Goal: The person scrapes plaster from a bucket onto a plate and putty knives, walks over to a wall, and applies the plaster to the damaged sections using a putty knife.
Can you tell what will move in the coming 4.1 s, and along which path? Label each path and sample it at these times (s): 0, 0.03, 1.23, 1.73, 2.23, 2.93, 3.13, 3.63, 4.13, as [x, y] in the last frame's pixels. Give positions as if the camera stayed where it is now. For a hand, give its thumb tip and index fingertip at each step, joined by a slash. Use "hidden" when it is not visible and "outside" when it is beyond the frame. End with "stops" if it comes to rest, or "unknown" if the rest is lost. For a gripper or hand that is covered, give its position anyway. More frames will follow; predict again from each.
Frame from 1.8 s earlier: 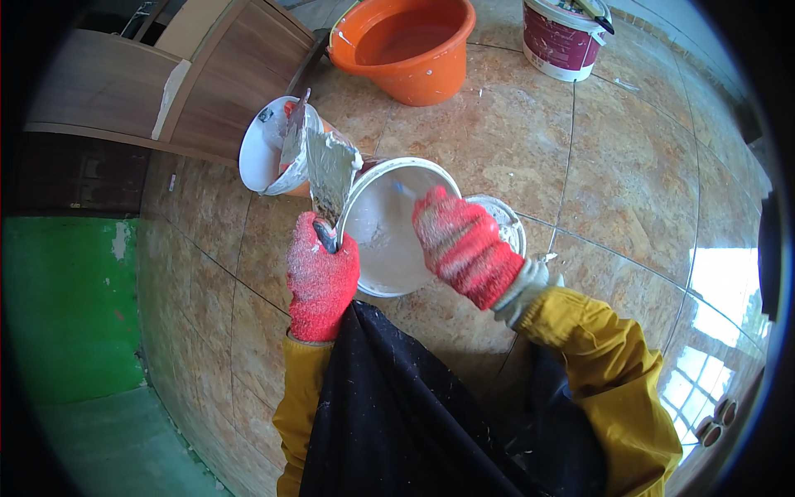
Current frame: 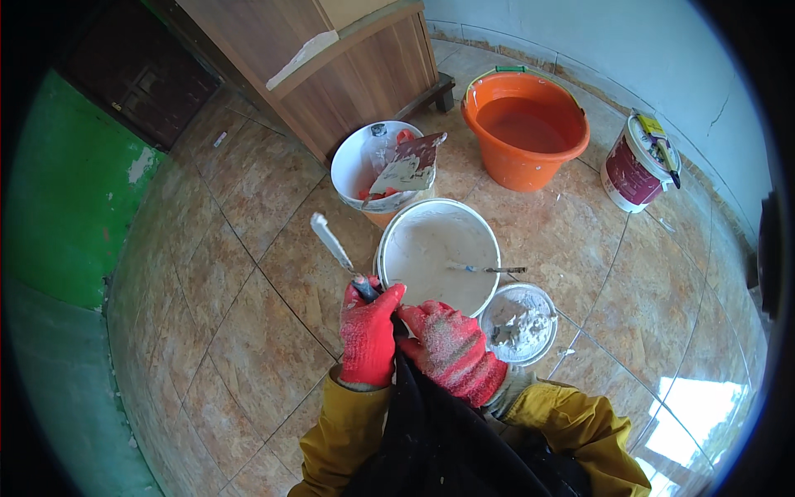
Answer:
open maroon and white plaster bucket: [437, 258] [437, 258] [454, 282] [457, 289] [469, 284] [516, 246] [519, 238] [542, 229] [551, 256]
putty knife with black handle: [345, 260] [344, 261] [368, 254] [368, 255] [381, 263] [434, 274] [441, 195] [451, 141] [495, 182]
thin stirring stick with blue band: [487, 270] [487, 270] [482, 280] [490, 269] [512, 297] [587, 282] [584, 262] [644, 310] [644, 310]
left hand: [401, 289]/[383, 282] [398, 290]/[380, 283] [403, 290]/[390, 286] [398, 298]/[390, 290] [409, 302]/[399, 294] [429, 272]/[431, 255] [449, 231]/[436, 224] [485, 206]/[467, 194] [490, 236]/[480, 220]
right hand: [406, 340]/[408, 316] [404, 341]/[407, 317] [501, 306]/[502, 287] [507, 311]/[502, 284] [525, 328]/[523, 297] [568, 321]/[573, 290] [571, 306]/[578, 276] [431, 423]/[442, 399] [615, 386]/[637, 357]

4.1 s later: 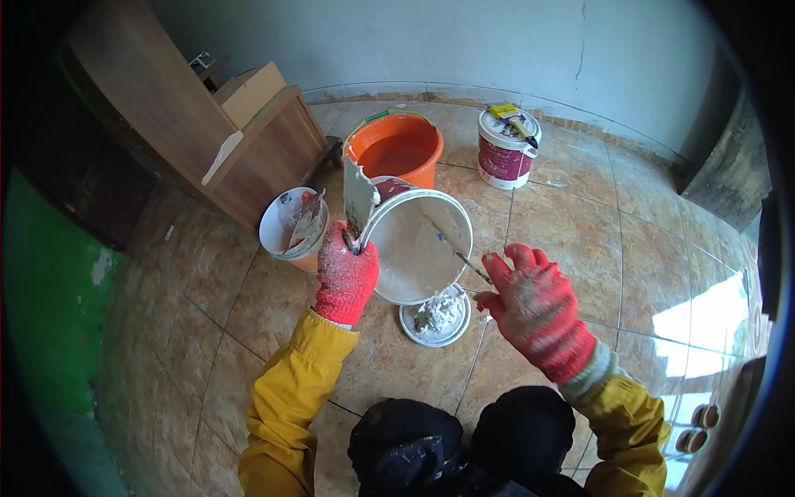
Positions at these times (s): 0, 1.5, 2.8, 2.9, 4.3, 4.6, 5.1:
open maroon and white plaster bucket: [416, 241] [406, 239] [412, 247] [410, 245] [382, 238] [389, 238] [412, 237]
putty knife with black handle: [356, 206] [373, 296] [377, 325] [382, 329] [320, 335] [333, 339] [367, 339]
thin stirring stick with blue band: [457, 253] [462, 253] [458, 265] [459, 268] [453, 251] [456, 254] [432, 267]
left hand: [366, 242]/[355, 234] [374, 288]/[364, 284] [399, 315]/[372, 299] [385, 300]/[372, 302] [332, 298]/[338, 295] [342, 297]/[343, 300] [383, 287]/[375, 303]
right hand: [483, 305]/[494, 278] [476, 280]/[470, 264] [469, 292]/[463, 271] [471, 291]/[460, 269] [466, 274]/[467, 267] [472, 276]/[470, 266] [470, 280]/[469, 268]

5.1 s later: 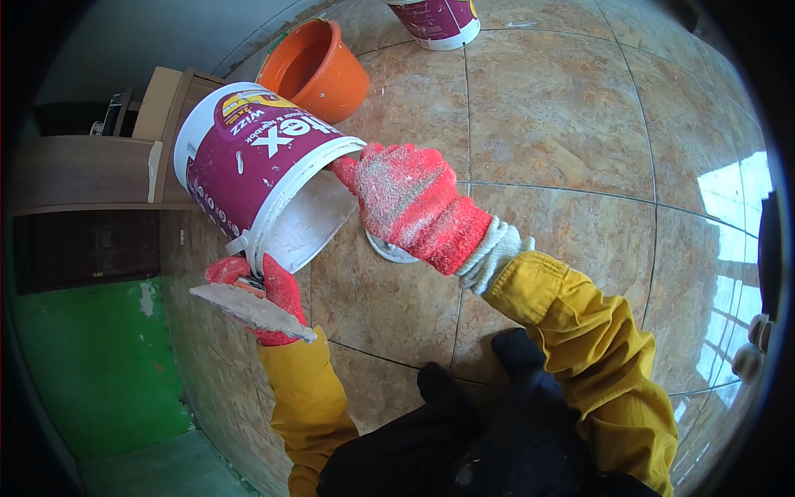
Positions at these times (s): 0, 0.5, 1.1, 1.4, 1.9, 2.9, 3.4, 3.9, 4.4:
open maroon and white plaster bucket: [267, 174] [275, 164] [277, 174] [283, 180] [326, 180] [432, 112] [427, 114] [423, 116] [420, 109]
putty knife with black handle: [251, 308] [231, 296] [207, 292] [201, 283] [273, 215] [412, 82] [409, 77] [389, 84] [372, 77]
thin stirring stick with blue band: [307, 196] [287, 222] [314, 211] [324, 202] [380, 178] [465, 109] [469, 112] [462, 125] [243, 271]
left hand: [255, 245]/[248, 267] [239, 236]/[227, 249] [242, 243]/[229, 251] [239, 245]/[231, 253] [279, 214]/[272, 215] [393, 123]/[381, 102] [384, 117]/[377, 101] [383, 128]/[367, 107] [382, 122]/[366, 111]
right hand: [365, 190]/[362, 174] [335, 260]/[325, 231] [360, 262]/[351, 230] [369, 247]/[363, 220] [416, 211]/[404, 189] [485, 120]/[484, 112] [490, 128]/[492, 125] [487, 141]/[478, 119] [421, 156]/[413, 145]

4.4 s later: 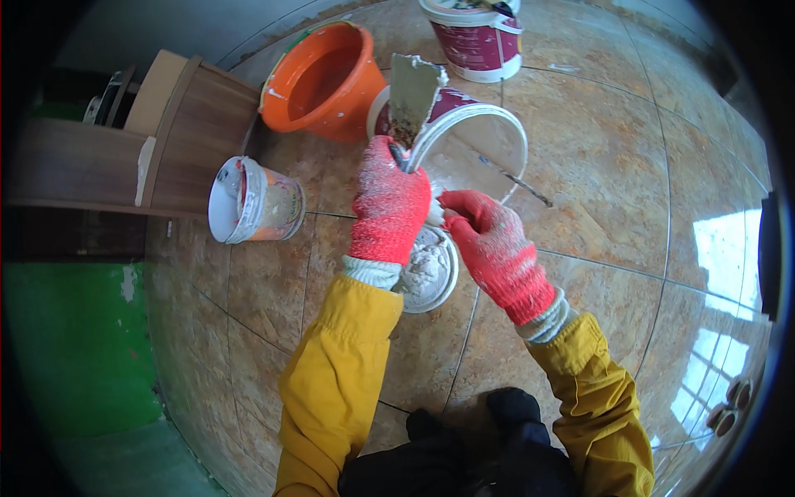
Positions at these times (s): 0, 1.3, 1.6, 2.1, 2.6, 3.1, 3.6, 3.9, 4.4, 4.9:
open maroon and white plaster bucket: [452, 152] [280, 330] stops
putty knife with black handle: [409, 109] [237, 373] [235, 367] [224, 403] [429, 331] [459, 316] [459, 311] [460, 311] [456, 315] [431, 312]
wide maroon scraper: hidden [244, 194] [241, 193] [298, 168] [551, 265] [545, 282] [530, 292] [522, 297] [511, 309] [497, 297]
left hand: [413, 166]/[395, 148] [269, 368]/[266, 367] [266, 361]/[266, 361] [245, 409]/[248, 399] [432, 365]/[418, 352] [456, 347]/[440, 326] [455, 332]/[459, 323] [454, 332]/[464, 326] [451, 333]/[471, 327] [425, 334]/[448, 324]
right hand: [454, 218]/[446, 202] [243, 160]/[268, 140] [247, 159]/[252, 152] [362, 182]/[348, 163] [587, 276]/[584, 252] [578, 287]/[579, 256] [565, 296]/[565, 269] [556, 303]/[558, 276] [542, 329]/[545, 301] [531, 315]/[533, 288]

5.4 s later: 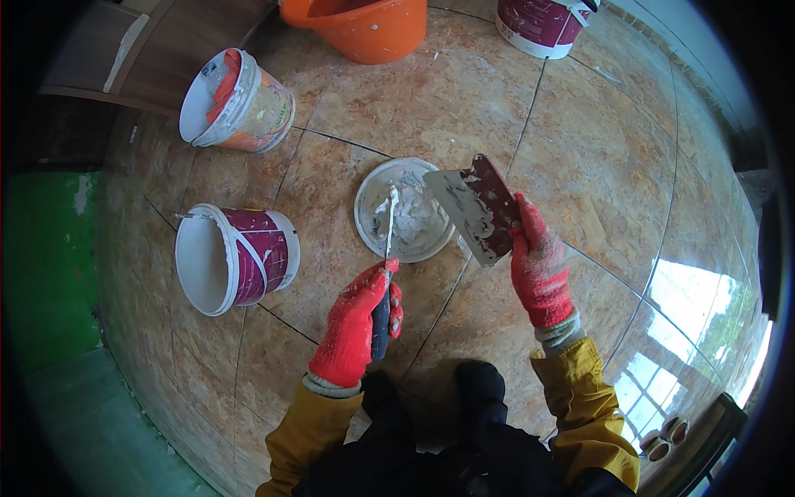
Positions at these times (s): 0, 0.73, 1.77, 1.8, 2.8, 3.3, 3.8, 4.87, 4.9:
open maroon and white plaster bucket: [236, 258] [236, 258] [236, 258] [236, 258] [258, 224] [278, 188] [271, 163] [271, 116] [276, 116]
putty knife with black handle: [389, 248] [387, 252] [390, 225] [394, 221] [473, 198] [481, 192] stops
thin stirring stick with blue band: [191, 216] [191, 216] [191, 216] [191, 216] [191, 216] [367, 202] [318, 220] [397, 123] [397, 120]
wide maroon scraper: [476, 209] [462, 166] [464, 149] stops
left hand: [382, 276]/[398, 265] [385, 289]/[392, 277] [271, 308]/[283, 293] [241, 311]/[255, 297] [203, 261]/[191, 261] [240, 266]/[216, 254] [238, 270]/[214, 267] [237, 251]/[214, 258] [246, 250]/[221, 254]
right hand: [522, 231]/[520, 196] [490, 138]/[481, 127] [418, 292]/[404, 255] [424, 286]/[411, 250] [489, 234]/[498, 181] [429, 238]/[409, 210] [352, 288]/[352, 261] [446, 184]/[434, 150] [449, 183]/[435, 145]

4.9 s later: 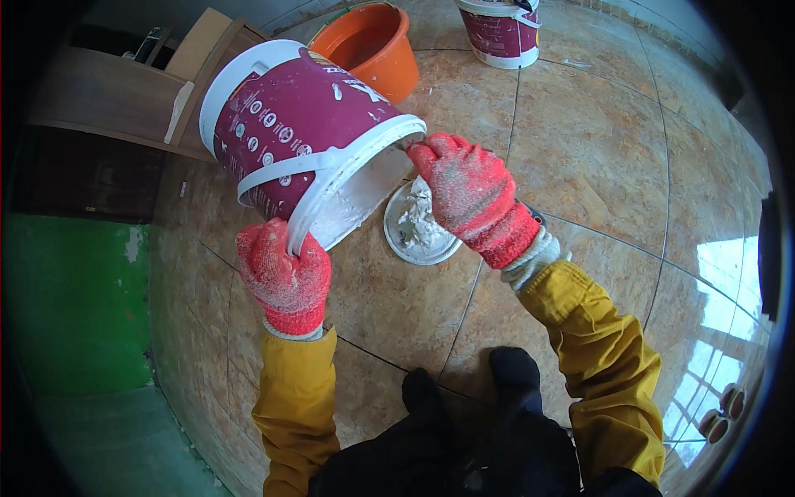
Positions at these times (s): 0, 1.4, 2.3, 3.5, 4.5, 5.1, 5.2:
open maroon and white plaster bucket: [309, 145] [359, 142] [378, 150] stops
thin stirring stick with blue band: [400, 147] [461, 189] [459, 206] [472, 209] stops
left hand: [295, 224]/[280, 222] [343, 219]/[342, 211] [359, 222]/[360, 214] [365, 231]/[369, 219] stops
right hand: [434, 177]/[417, 152] [499, 203]/[476, 185] [509, 233]/[494, 215] [517, 243]/[503, 223] [523, 237]/[507, 222] [529, 246]/[512, 231] [527, 244]/[510, 228]

